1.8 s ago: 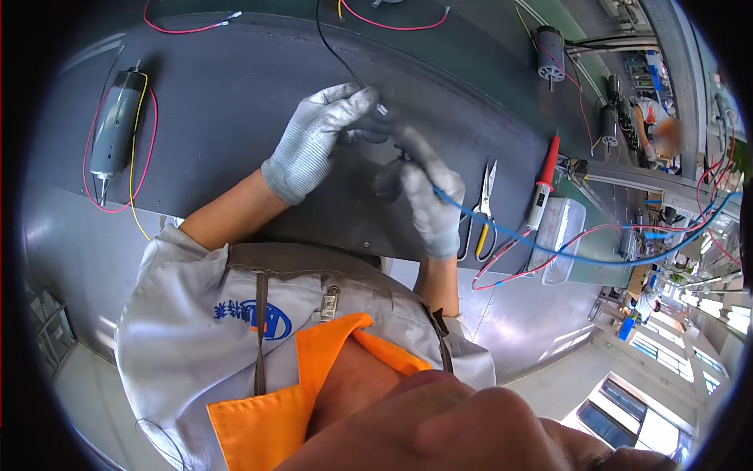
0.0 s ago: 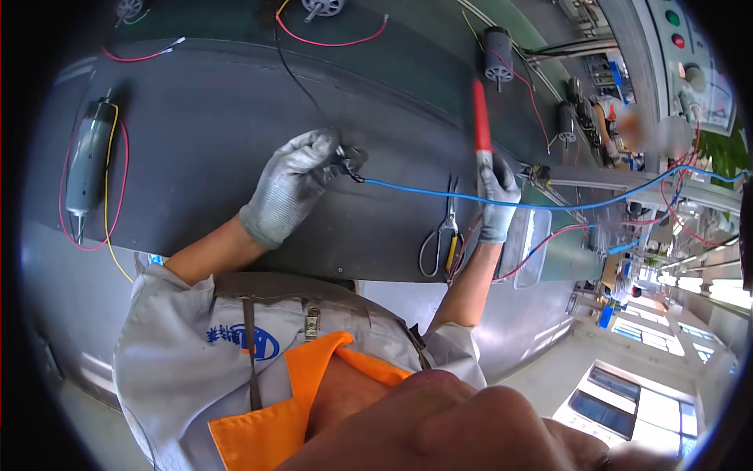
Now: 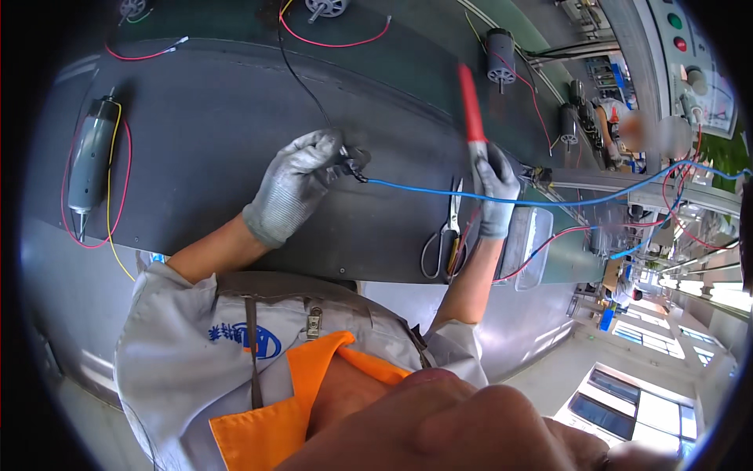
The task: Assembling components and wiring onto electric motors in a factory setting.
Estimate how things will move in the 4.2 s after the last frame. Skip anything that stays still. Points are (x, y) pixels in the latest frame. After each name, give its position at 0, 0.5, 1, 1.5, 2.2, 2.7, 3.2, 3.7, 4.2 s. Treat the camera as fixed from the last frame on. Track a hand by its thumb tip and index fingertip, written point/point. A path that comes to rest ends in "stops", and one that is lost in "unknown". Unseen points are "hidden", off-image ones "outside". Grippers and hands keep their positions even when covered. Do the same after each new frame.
red and white test probe: (474, 124) (366, 62) (511, 204) stops
blue test lead with black clip: (354, 171) (346, 165) (347, 163) (476, 133) (529, 170) stops
gray motor with lead wires: (500, 57) (500, 57) (500, 57) (500, 57) (460, 64) (308, 185) (341, 191) (320, 195) (325, 238)
right hand: (481, 162)/(491, 148) (396, 89)/(399, 78) (462, 198)/(479, 174) (471, 142)/(480, 128) (438, 91)/(475, 75) (335, 196)/(328, 156) (200, 269)/(207, 258) (543, 208)/(544, 206) (540, 219)/(543, 218)

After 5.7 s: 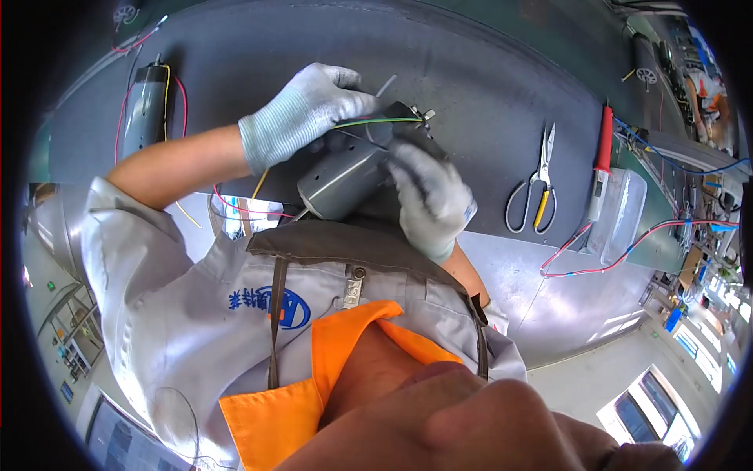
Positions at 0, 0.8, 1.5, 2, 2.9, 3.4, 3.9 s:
scissors with a yellow-wrapped handle: (540, 179) (540, 179) (540, 179) (540, 179) (521, 219) (461, 194) (492, 198)
gray motor with lead wires: (349, 174) (369, 186) (382, 189) (359, 204) (364, 184) stops
white cable tie: (381, 91) (436, 132) (455, 120) (445, 159) (457, 101) (420, 93) (483, 60)
left hand: (376, 103)/(366, 116) (422, 131)/(426, 124) (424, 144)/(425, 138) (382, 172)/(406, 156) (458, 85)/(471, 96) (380, 83)/(408, 95) (401, 87)/(421, 62)
right hand: (389, 170)/(391, 148) (437, 137)/(435, 112) (495, 111)/(487, 112) (479, 97)/(461, 109) (497, 235)/(519, 200) (442, 232)/(467, 186) (466, 215)/(501, 180)

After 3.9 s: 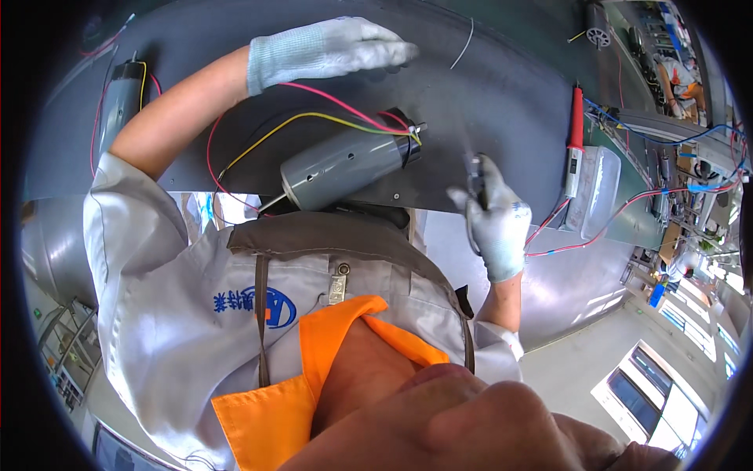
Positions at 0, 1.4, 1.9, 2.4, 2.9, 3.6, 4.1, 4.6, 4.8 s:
red and white test probe: (575, 141) (575, 141) (575, 141) (575, 141) (575, 141) (575, 141) (525, 50) outside (484, 15)
blue test lead with black clip: (592, 108) (592, 108) (592, 108) (440, 111) (432, 80) (411, 79) (413, 79) (404, 74) (395, 72)
scissors with a yellow-wrapped handle: (475, 177) (525, 175) stops
left hand: (386, 69)/(404, 48) (255, 49)/(274, 65) (390, 82)/(402, 93) (385, 36)/(400, 41) (403, 39)/(419, 42) (387, 48)/(407, 53) (375, 43)/(394, 45) (371, 43)/(392, 45) (368, 45)/(387, 43)
right hand: (449, 196)/(482, 160) (250, 220)/(223, 230) (627, 147)/(636, 146) (432, 109)/(427, 86) (448, 83)/(444, 42) (466, 112)/(496, 71) (538, 94)/(549, 77) outside (516, 51)/(520, 35)

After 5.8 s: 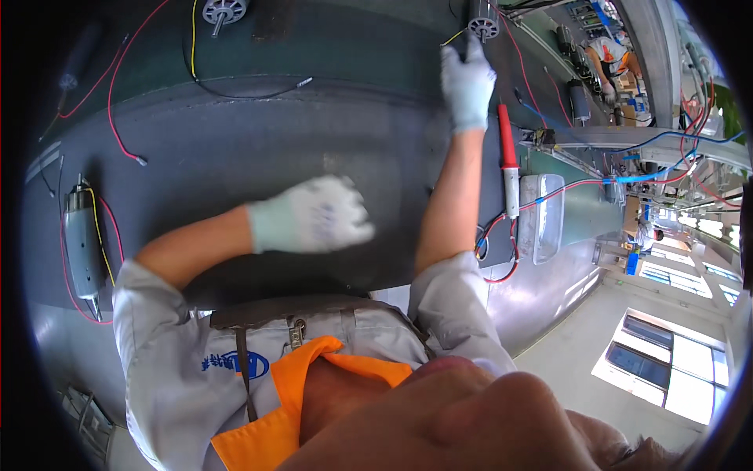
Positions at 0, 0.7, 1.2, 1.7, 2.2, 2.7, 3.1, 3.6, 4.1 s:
gray motor with lead wires: (482, 18) (426, 17) (297, 219) (326, 207) (320, 242) (284, 276) (284, 282) (282, 301) (266, 294)
white cable tie: hidden hidden hidden hidden hidden hidden (533, 231) (294, 258) (264, 240)
left hand: (341, 230)/(353, 223) (394, 72)/(394, 48) (315, 149)/(310, 113) (344, 150)/(302, 167) (334, 182)/(328, 168) (269, 220)/(262, 204) (269, 254)/(233, 235) (272, 239)/(247, 258) (264, 199)/(248, 235)
right hand: (449, 49)/(472, 39) (420, 42)/(453, 21) (340, 218)/(328, 172) (189, 308)/(184, 286) (558, 219)/(556, 211) (543, 180)/(542, 176) (560, 215)/(560, 208) (329, 252)/(324, 237) (294, 284)/(280, 275)

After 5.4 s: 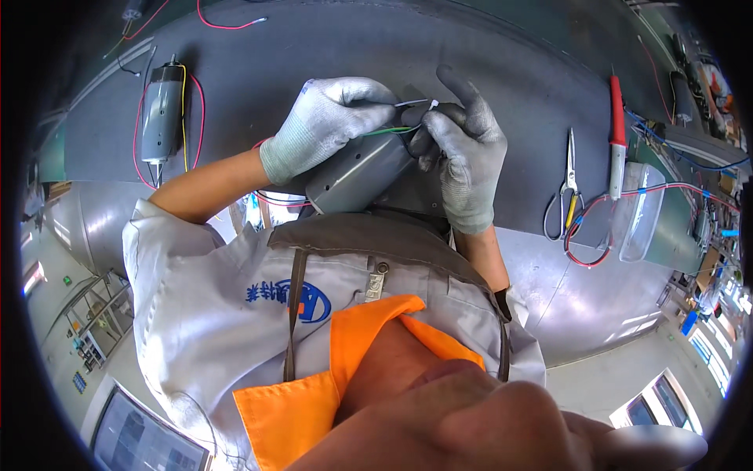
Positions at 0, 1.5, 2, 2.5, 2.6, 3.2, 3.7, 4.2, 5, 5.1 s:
scissors with a yellow-wrapped handle: (568, 186) (568, 186) (568, 186) (568, 186) (568, 186) (554, 181) (524, 199) (467, 188) (474, 156) (517, 147)
gray motor with lead wires: (362, 168) (382, 175) (388, 180) (379, 177) (375, 184) (370, 181) (370, 181) (370, 181) (388, 170) (392, 150)
white cable tie: (415, 104) (434, 126) (457, 133) (439, 147) (444, 149) (497, 157) (458, 103) (434, 96) hidden hidden
left hand: (386, 112)/(388, 108) (422, 121)/(432, 109) (408, 144)/(420, 134) (387, 143)/(404, 133) (380, 149)/(402, 137) (433, 155)/(447, 132) (454, 76)/(475, 86) (418, 55)/(449, 54) (369, 207)/(378, 126) (376, 185)/(381, 103)
right hand: (431, 117)/(440, 79) (442, 122)/(442, 98) (496, 130)/(495, 129) (462, 137)/(444, 135) (467, 138)/(453, 140) (541, 200)/(562, 189) (503, 224)/(525, 195) (448, 226)/(480, 175) (459, 178)/(470, 150) (504, 155)/(523, 135)

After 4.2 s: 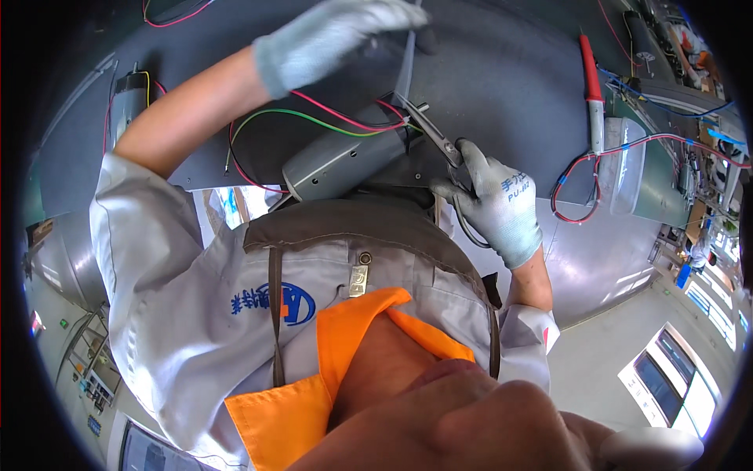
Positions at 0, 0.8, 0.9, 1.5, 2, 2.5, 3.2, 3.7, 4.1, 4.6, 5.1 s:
red and white test probe: (593, 94) (593, 94) (593, 94) (593, 94) (593, 94) (593, 94) (593, 94) (593, 94) (595, 87) (515, 5) outside
blue test lead with black clip: (612, 80) (612, 80) (612, 80) (612, 80) (452, 115) (471, 109) (470, 107) (469, 97) (444, 81) (455, 98) (447, 91)
scissors with a yellow-wrapped handle: (449, 154) (456, 120) (498, 108) (532, 74) stops
gray motor with lead wires: (345, 153) (371, 142) (378, 119) outside stops
left hand: (387, 19)/(418, 18) (351, 186)/(351, 99) (355, 161)/(352, 75) outside (434, 86)/(435, 105) (440, 54)/(451, 61) (443, 56)/(454, 67) (459, 74)/(468, 78) (427, 41)/(450, 46) (433, 49)/(460, 56) (421, 50)/(448, 52)
right hand: (434, 196)/(461, 140) (440, 144)/(448, 115) (483, 118)/(500, 97) (647, 115)/(653, 110) (456, 122)/(450, 112) (485, 127)/(482, 65) (482, 123)/(481, 65) (477, 110)/(480, 56) (593, 110)/(605, 95) (550, 35)/(545, 24) outside

